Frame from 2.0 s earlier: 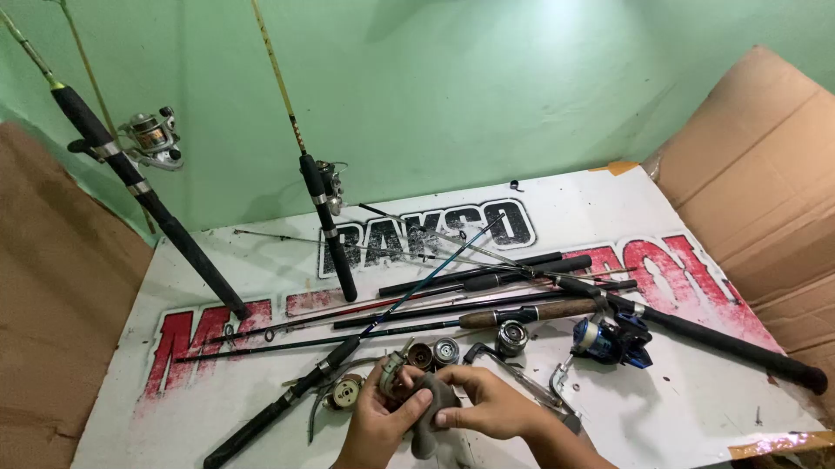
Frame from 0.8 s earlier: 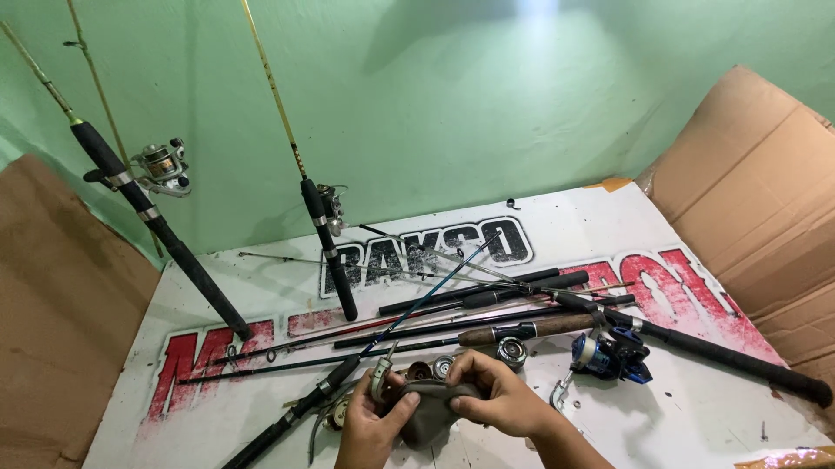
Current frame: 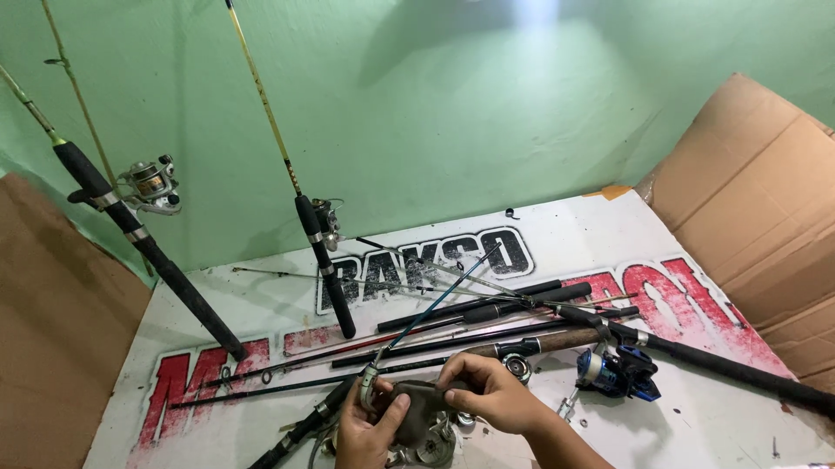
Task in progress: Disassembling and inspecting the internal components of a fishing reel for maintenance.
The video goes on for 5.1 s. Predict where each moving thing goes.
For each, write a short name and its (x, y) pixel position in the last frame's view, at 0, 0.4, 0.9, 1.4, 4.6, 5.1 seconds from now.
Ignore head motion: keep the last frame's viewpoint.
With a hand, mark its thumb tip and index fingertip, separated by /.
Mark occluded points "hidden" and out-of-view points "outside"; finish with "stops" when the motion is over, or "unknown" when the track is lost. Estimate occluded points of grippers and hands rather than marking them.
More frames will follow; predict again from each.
gray cleaning cloth: (419, 410) (423, 409) (436, 423) (429, 416) hidden hidden
right hand: (450, 398)/(446, 389) (461, 396)/(455, 383) (470, 407)/(469, 393) (465, 402)/(462, 388) outside unknown

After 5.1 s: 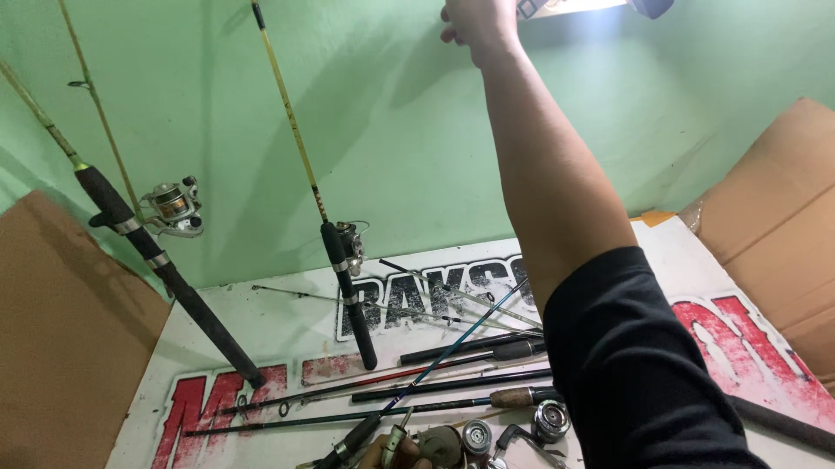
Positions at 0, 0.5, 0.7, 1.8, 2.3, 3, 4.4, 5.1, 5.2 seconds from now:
gray cleaning cloth: hidden (440, 436) (444, 440) (443, 443) (456, 453) outside outside outside outside
silver reel body with dark handle knob: hidden (392, 433) (395, 438) (394, 442) (414, 431) (409, 465) (444, 449) (448, 458) (444, 450)

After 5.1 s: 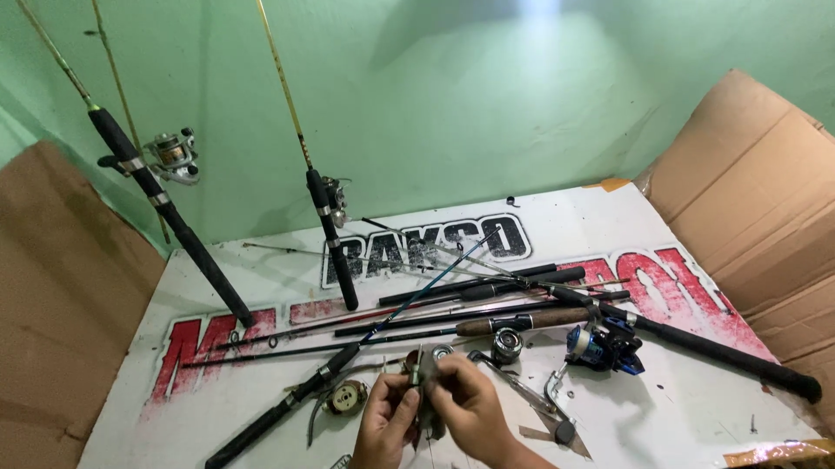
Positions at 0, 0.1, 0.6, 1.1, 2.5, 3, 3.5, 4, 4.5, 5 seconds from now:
gray cleaning cloth: (432, 388) (425, 387) (444, 366) (440, 370) (448, 366) (434, 364) (434, 360) (435, 381) (429, 364) (428, 366)
silver reel body with dark handle knob: (415, 378) (412, 370) (415, 371) (412, 374) (402, 364) (420, 375) (420, 372) (413, 367) stops
left hand: (409, 393)/(413, 383) (407, 386)/(416, 376) (393, 380)/(415, 370) (398, 384)/(414, 365) (392, 372)/(401, 358) (418, 390)/(423, 367) (426, 404)/(412, 375) (413, 384)/(412, 348) stops
right hand: (430, 394)/(427, 379) (429, 392)/(425, 380) (449, 359)/(448, 346) (444, 364)/(441, 352) (462, 371)/(448, 354) (432, 383)/(433, 368) (439, 380)/(434, 367) (436, 378)/(434, 368) (428, 377)/(424, 369) (429, 382)/(428, 374)

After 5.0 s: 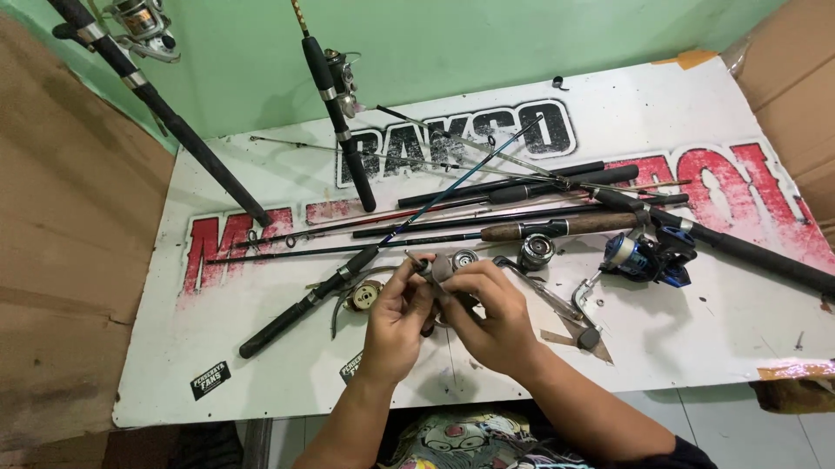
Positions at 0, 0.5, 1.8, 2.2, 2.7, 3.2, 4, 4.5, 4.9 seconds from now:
gray cleaning cloth: (442, 276) (447, 274) (442, 295) (448, 297) (442, 273) (440, 288) (493, 299) (510, 312) (510, 312)
silver reel body with dark handle knob: (424, 271) (424, 269) (417, 275) (421, 278) (418, 263) (419, 264) (363, 308) (454, 322) (478, 288)
left hand: (431, 287)/(433, 255) (422, 283)/(426, 254) (413, 280)/(432, 263) (417, 280)/(439, 262) (413, 268)/(435, 253) (403, 261)/(429, 253) (348, 303)/(357, 286) (447, 332)/(438, 303) (394, 322)/(379, 298)
right hand: (443, 292)/(442, 284) (439, 292)/(439, 284) (428, 310)/(424, 299) (438, 305)/(439, 294) (436, 294)/(434, 285) (430, 294)/(430, 284) (508, 289)/(504, 271) (462, 314)/(457, 286) (483, 290)/(486, 260)

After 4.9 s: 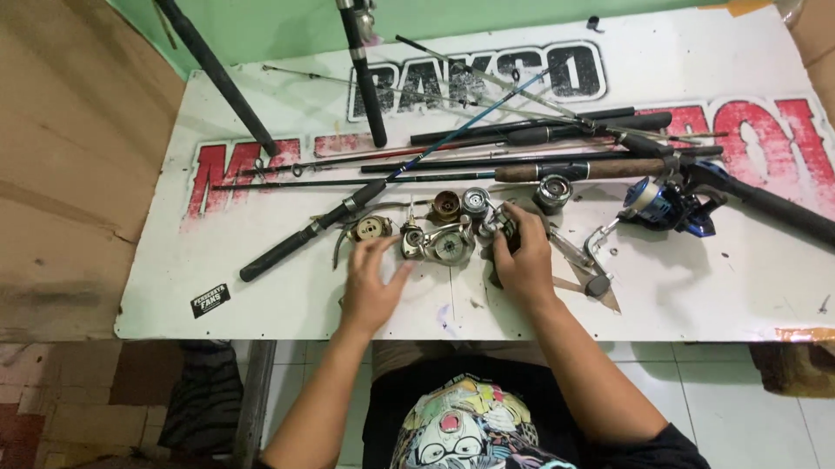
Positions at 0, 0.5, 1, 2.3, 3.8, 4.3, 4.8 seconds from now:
metal reel body with shaft and mounting foot: (414, 240) (416, 242) (413, 250) (426, 251) (432, 263) (421, 256) (412, 270)
silver reel rotor with bail wire: (449, 246) (449, 249) (467, 258) (450, 234) (436, 238) (432, 239) (432, 247)
left hand: (406, 261)/(393, 236) (421, 268)/(414, 234) (420, 266)/(405, 245) (421, 247)/(421, 221) (427, 249)/(421, 231) (425, 258)/(410, 231) (418, 249)/(423, 229)
right hand: (499, 235)/(505, 204) (451, 269)/(456, 219) (456, 276)/(477, 230) (428, 253)/(470, 222) (428, 260)/(442, 216) (422, 259)/(440, 219) (433, 267)/(430, 228)

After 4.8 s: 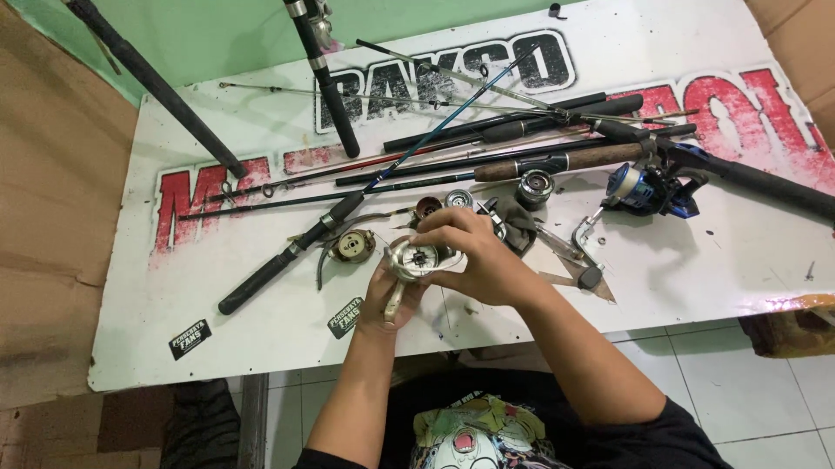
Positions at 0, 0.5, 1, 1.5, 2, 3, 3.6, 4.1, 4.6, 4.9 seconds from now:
metal reel body with shaft and mounting foot: (399, 283) (415, 273) (424, 278) (420, 284) (438, 277) (435, 279) (427, 280) stops
silver reel rotor with bail wire: (417, 257) (409, 244) (419, 250) (420, 255) (434, 243) (424, 246) (418, 251) (417, 255) (411, 248) (412, 250)
right hand: (421, 278)/(413, 240) (435, 243)/(454, 185) (412, 278)/(411, 225) (420, 278)/(410, 237) (423, 270)/(432, 217) (423, 268)/(422, 223) (422, 270)/(412, 227) (428, 270)/(413, 227) (429, 283)/(418, 228) (433, 269)/(424, 230)

